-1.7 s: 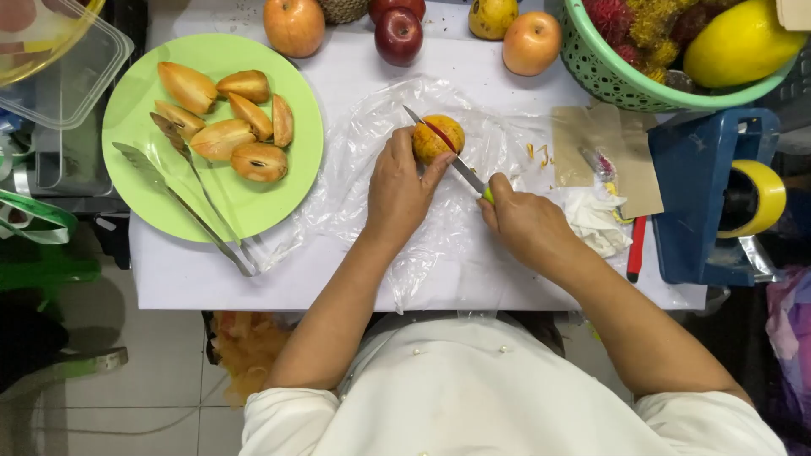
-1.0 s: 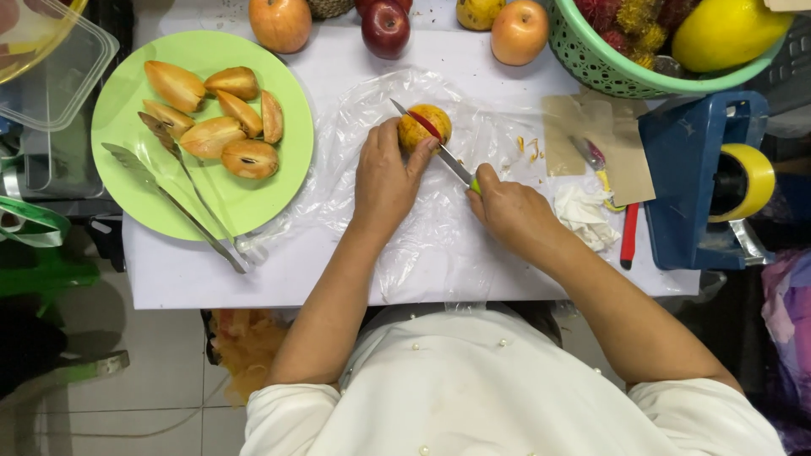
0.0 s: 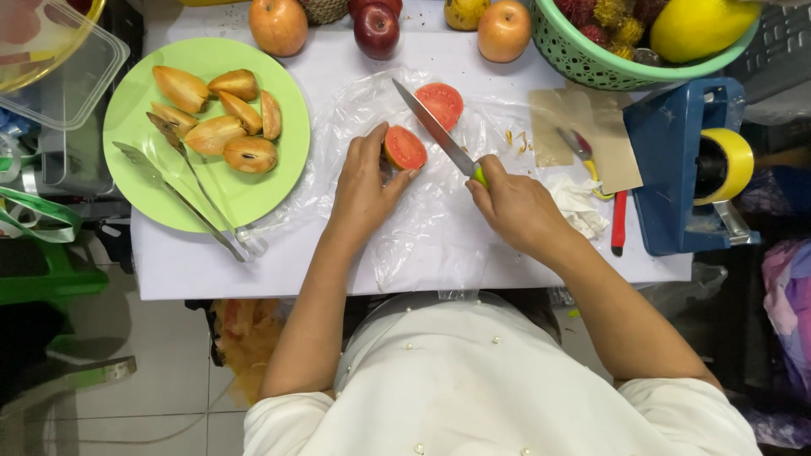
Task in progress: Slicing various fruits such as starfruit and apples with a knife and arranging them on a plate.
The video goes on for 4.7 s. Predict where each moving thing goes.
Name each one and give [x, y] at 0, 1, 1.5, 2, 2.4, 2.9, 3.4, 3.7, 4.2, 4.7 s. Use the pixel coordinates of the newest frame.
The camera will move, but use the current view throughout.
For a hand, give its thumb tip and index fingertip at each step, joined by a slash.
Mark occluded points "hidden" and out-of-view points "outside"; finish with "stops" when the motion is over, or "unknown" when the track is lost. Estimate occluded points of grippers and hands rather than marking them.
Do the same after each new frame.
knife with green and grey handle: [461, 160] [449, 188] [445, 178] [444, 173] [439, 170] [431, 167] stops
left hand: [414, 174]/[384, 127] [415, 174]/[380, 127] [416, 170]/[381, 129] [414, 168]/[377, 130] [413, 168]/[375, 130] [411, 166]/[371, 131] [409, 155]/[369, 129] [405, 155]/[367, 132] [404, 175]/[365, 133] [407, 181]/[372, 128]
right hand: [473, 186]/[485, 184] [463, 212]/[468, 202] [460, 201]/[468, 197] [458, 196]/[467, 191] [449, 190]/[458, 184] [442, 186]/[449, 180] [438, 187]/[448, 180] [437, 185]/[443, 180] [444, 182]/[452, 178] [447, 191]/[443, 158]

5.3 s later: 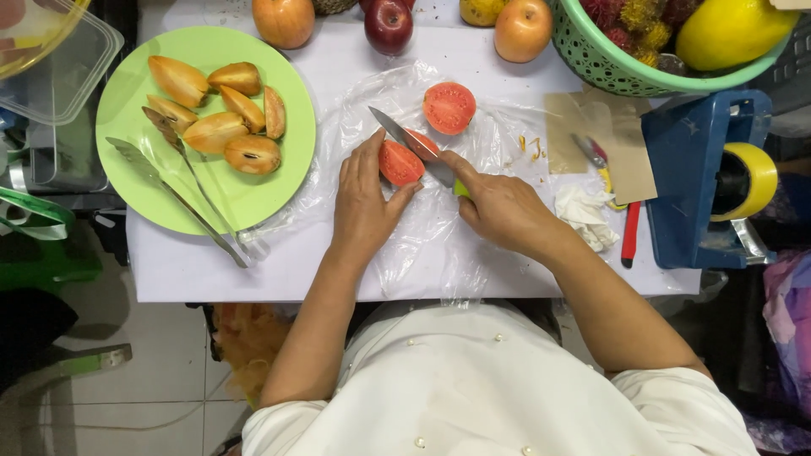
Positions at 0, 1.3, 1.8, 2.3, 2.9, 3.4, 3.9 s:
knife with green and grey handle: [446, 175] [454, 178] [451, 180] [449, 178] [465, 188] [450, 203] [443, 197]
left hand: [419, 183]/[382, 130] [419, 188]/[386, 136] [426, 190]/[409, 139] [449, 184]/[407, 146] [418, 201]/[367, 143] [413, 188]/[374, 149] [413, 187]/[375, 149]
right hand: [467, 200]/[448, 155] [463, 199]/[452, 163] [460, 200]/[443, 162] [467, 201]/[447, 165] [476, 214]/[477, 194] [463, 224]/[463, 209] [455, 217]/[458, 206]

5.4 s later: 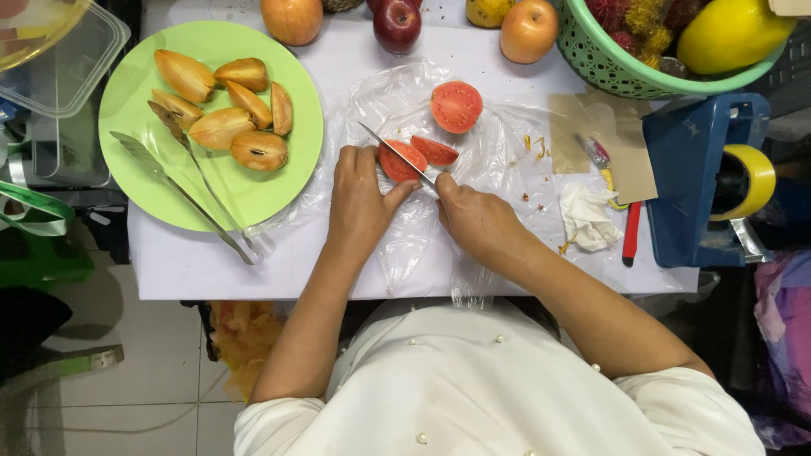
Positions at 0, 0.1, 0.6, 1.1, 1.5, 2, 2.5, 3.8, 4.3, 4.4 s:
knife with green and grey handle: [431, 185] [430, 184] [433, 184] [435, 193] [440, 187] [501, 171] [542, 177] stops
pink guava half: [412, 158] [412, 159] [415, 158] [413, 158] [414, 158] [414, 159] [420, 159] [423, 161] [348, 181] [315, 190]
left hand: [418, 187]/[379, 153] [419, 187]/[378, 153] [420, 189]/[384, 151] [419, 190]/[383, 150] [420, 189]/[385, 151] [418, 188]/[379, 136] [424, 185]/[390, 125] [425, 187]/[403, 110] [364, 207]/[313, 150] [337, 218]/[280, 163]
right hand: [446, 202]/[446, 195] [444, 203]/[446, 197] [442, 201]/[449, 196] [444, 210]/[438, 169] [450, 207]/[436, 173] [500, 196]/[502, 158] [542, 206]/[560, 175] [430, 175]/[431, 143] [364, 190]/[354, 144] [335, 195]/[322, 156]

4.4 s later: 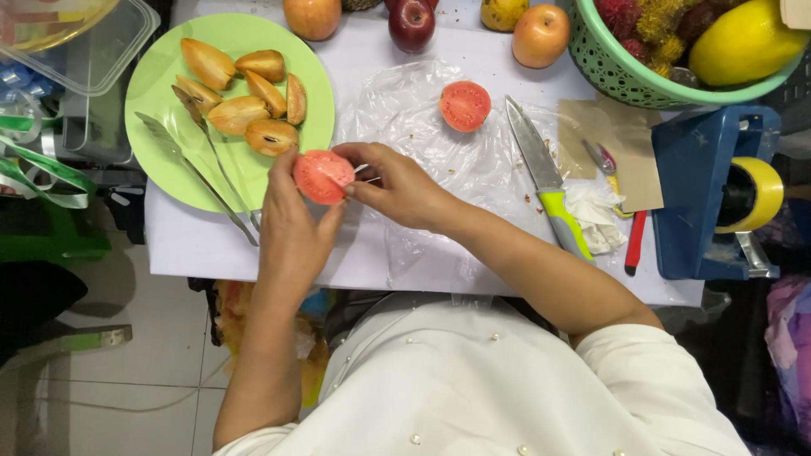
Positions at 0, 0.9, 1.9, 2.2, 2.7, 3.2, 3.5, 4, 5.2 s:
metal tongs: [209, 172] [193, 166] [162, 188] [146, 189] [123, 187] [279, 155] [354, 153] [359, 153] [361, 152]
pink guava half: [323, 176] [263, 179] [225, 168] [194, 148] [163, 114] [177, 115] stops
pink guava half: [465, 106] [465, 106] [465, 106] [465, 106] [465, 106] [465, 106] [465, 106] [460, 107] [463, 162]
left hand: [344, 207]/[292, 149] [282, 209]/[222, 164] [199, 237]/[156, 204] [188, 243]/[145, 215] [178, 241]/[126, 214] [292, 223]/[281, 191] [349, 206]/[350, 178] [372, 198]/[356, 171] [468, 202]/[445, 132]
right hand: [343, 184]/[333, 146] [289, 187]/[280, 161] [241, 187]/[240, 158] [217, 160]/[213, 144] [193, 126]/[187, 118] [414, 133]/[393, 115] [500, 146]/[508, 117] [447, 139]/[460, 74] [541, 209]/[563, 181]

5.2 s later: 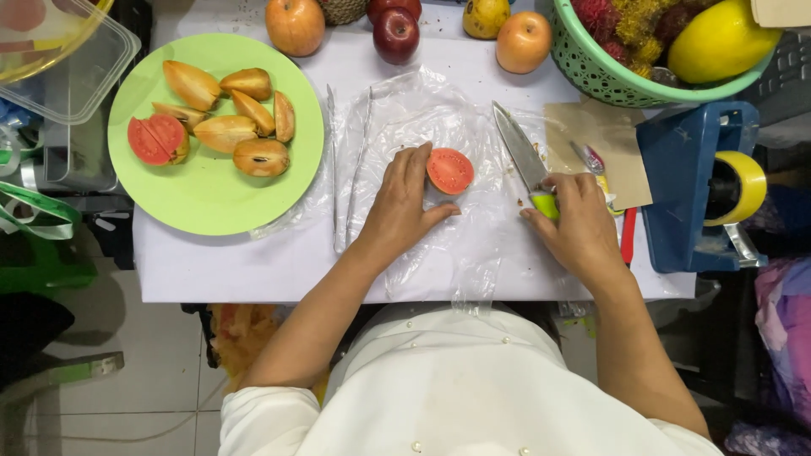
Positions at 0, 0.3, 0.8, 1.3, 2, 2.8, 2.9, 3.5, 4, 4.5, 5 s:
knife with green and grey handle: [536, 179] [545, 181] [528, 193] [487, 209] [488, 206] [480, 190] [478, 188] [474, 180] [469, 177] [472, 181] [479, 203]
left hand: [456, 210]/[429, 143] [461, 206]/[433, 144] [462, 200]/[432, 147] [464, 198]/[433, 147] [465, 198]/[438, 149] [465, 194]/[435, 149] [465, 194]/[433, 150] [463, 188]/[426, 149] [461, 189]/[426, 151] [458, 196]/[428, 151] [455, 200]/[425, 155]
right hand: [528, 212]/[548, 183] [548, 211]/[558, 171] [530, 211]/[536, 191] [495, 229]/[498, 214] [494, 228]/[500, 223] [490, 214]/[498, 215] [487, 211]/[494, 213] [481, 202]/[490, 201] [472, 196]/[481, 198] [474, 198]/[488, 199] [487, 222]/[495, 222]

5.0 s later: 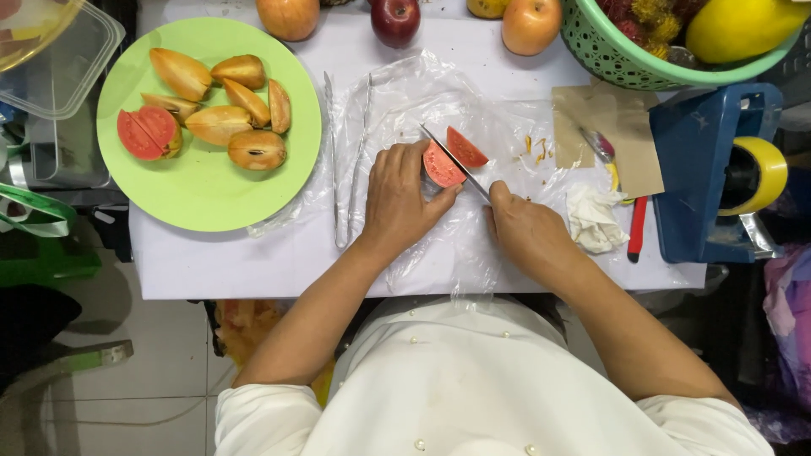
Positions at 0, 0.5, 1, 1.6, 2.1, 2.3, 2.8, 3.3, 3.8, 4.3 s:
knife with green and grey handle: [485, 195] [486, 200] [480, 200] [475, 196] [469, 186] [467, 182] [462, 181] [465, 182] [469, 193] [466, 182]
right hand: [493, 214]/[501, 213] [490, 222]/[503, 224] [487, 224]/[499, 224] [484, 220]/[492, 220] [479, 207]/[490, 207] [477, 201]/[487, 202] [465, 198]/[477, 196] [466, 199]/[480, 196] [470, 210]/[479, 191] [472, 203]/[471, 179]

